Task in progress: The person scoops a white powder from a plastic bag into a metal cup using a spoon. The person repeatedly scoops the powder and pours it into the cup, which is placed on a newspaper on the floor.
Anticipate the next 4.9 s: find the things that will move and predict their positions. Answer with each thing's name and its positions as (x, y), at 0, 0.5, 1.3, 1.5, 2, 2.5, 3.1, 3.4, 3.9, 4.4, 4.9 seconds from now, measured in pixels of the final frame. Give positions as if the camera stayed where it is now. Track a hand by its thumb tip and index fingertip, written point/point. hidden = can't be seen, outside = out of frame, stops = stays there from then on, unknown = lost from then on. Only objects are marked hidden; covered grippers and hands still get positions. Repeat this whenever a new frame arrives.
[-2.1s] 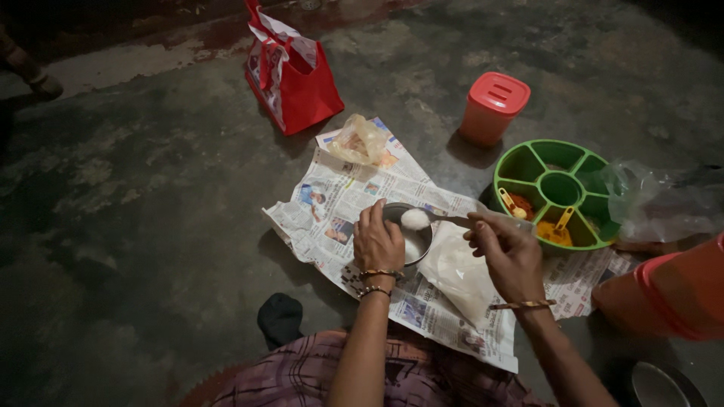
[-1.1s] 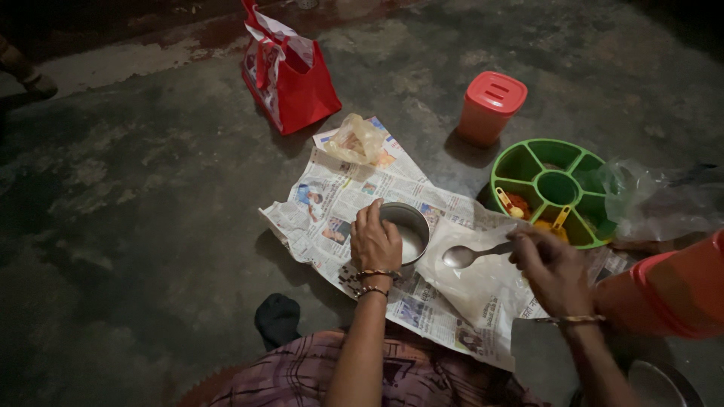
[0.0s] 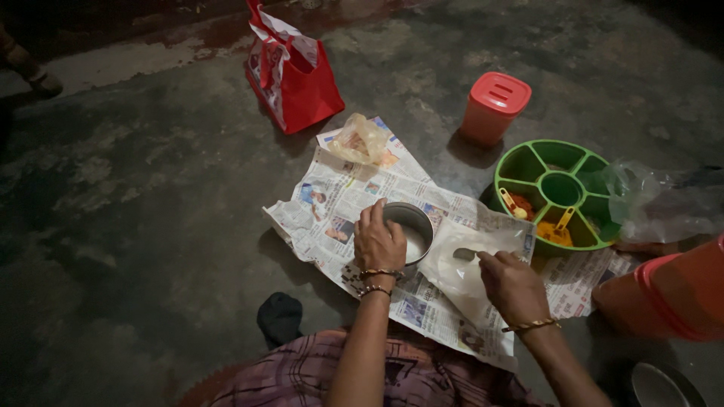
metal spoon: (474, 256) (465, 267) (470, 268) (471, 269) (472, 268) (472, 269) (470, 273) (470, 274) (469, 266) (483, 244) (434, 212)
right hand: (482, 267)/(479, 256) (475, 269)/(473, 261) (490, 263)/(483, 261) (493, 264)/(486, 261) (493, 262)/(488, 261) (494, 265)/(488, 263) (489, 273)/(483, 270) (489, 274)/(483, 269) (502, 258)/(496, 258) (534, 236)/(525, 237) (469, 223)/(463, 212)

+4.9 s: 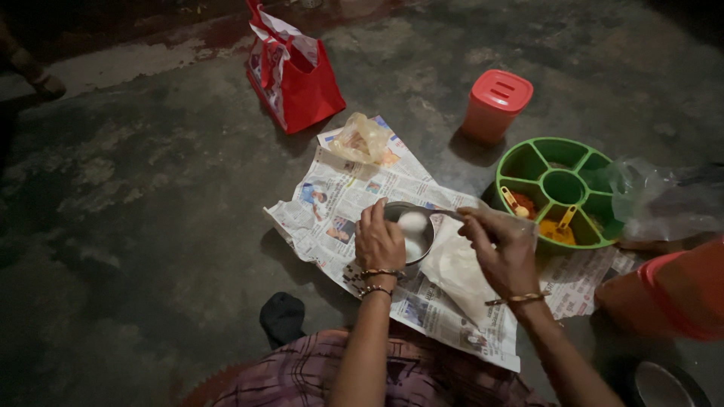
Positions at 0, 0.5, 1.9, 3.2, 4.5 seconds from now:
metal spoon: (436, 211) (492, 228) (480, 241) (482, 254) (443, 215)
plastic bag of white powder: (462, 271) (462, 271) (482, 261) (476, 274) (476, 274)
left hand: (387, 222)/(381, 200) (386, 221)/(383, 199) (477, 288)/(477, 276) (390, 214)/(381, 201) (385, 220)/(376, 206)
right hand: (470, 222)/(464, 211) (534, 226)/(529, 216) (498, 245)/(496, 235) (488, 251)/(488, 247) (477, 209)/(475, 200)

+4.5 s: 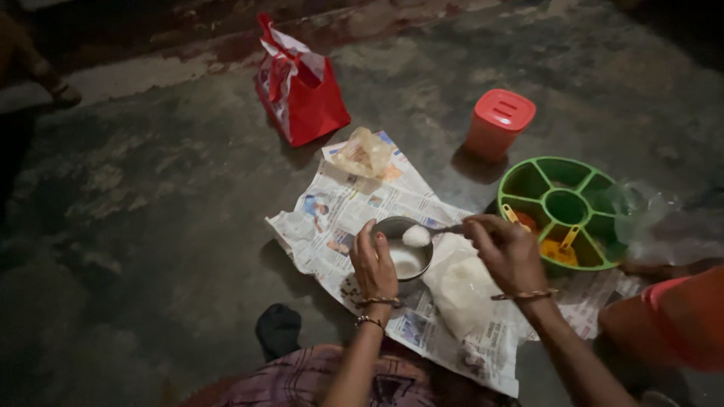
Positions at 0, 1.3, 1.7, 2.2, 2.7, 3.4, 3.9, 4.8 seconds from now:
metal spoon: (437, 232) (477, 243) (466, 259) (461, 233) (481, 255) (480, 257) (473, 266) (482, 248)
plastic bag of white powder: (463, 286) (463, 286) (475, 291) (467, 278) (478, 292) (464, 297) stops
left hand: (381, 234)/(372, 220) (440, 298)/(446, 289) (482, 309)/(464, 288) (467, 299)/(465, 299) (464, 305)/(441, 258) (444, 251)/(441, 232) (387, 238)/(374, 218) (391, 243)/(379, 219)
right hand: (470, 227)/(469, 217) (493, 251)/(492, 241) (478, 256)/(474, 251) (473, 232)/(471, 229) (503, 250)/(501, 248) (490, 258)/(491, 255) (481, 261)/(480, 257) (537, 237)/(529, 237)

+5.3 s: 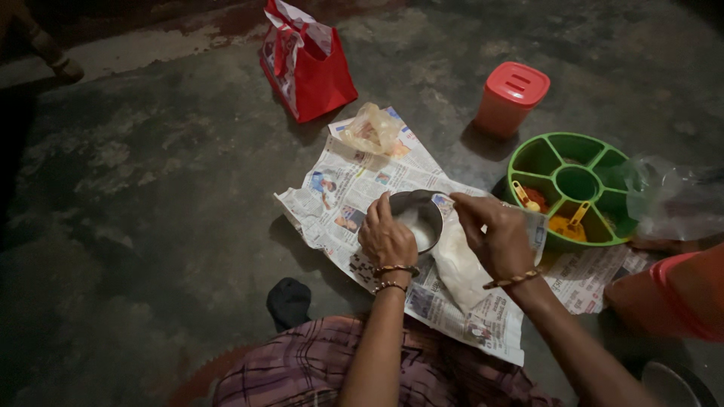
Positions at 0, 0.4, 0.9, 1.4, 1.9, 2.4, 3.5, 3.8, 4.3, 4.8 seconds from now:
metal spoon: (434, 194) (477, 208) (474, 240) (479, 247) (483, 245) (486, 216) (488, 215) (470, 251) (464, 231) (468, 244)
right hand: (459, 211)/(454, 196) (518, 209)/(518, 197) (482, 235)/(485, 241) (492, 238)/(491, 237) (526, 231)/(524, 227) (542, 200)/(534, 200) (524, 207)/(521, 199) (484, 245)/(482, 242) (477, 250)/(469, 233) (478, 256)/(473, 245)

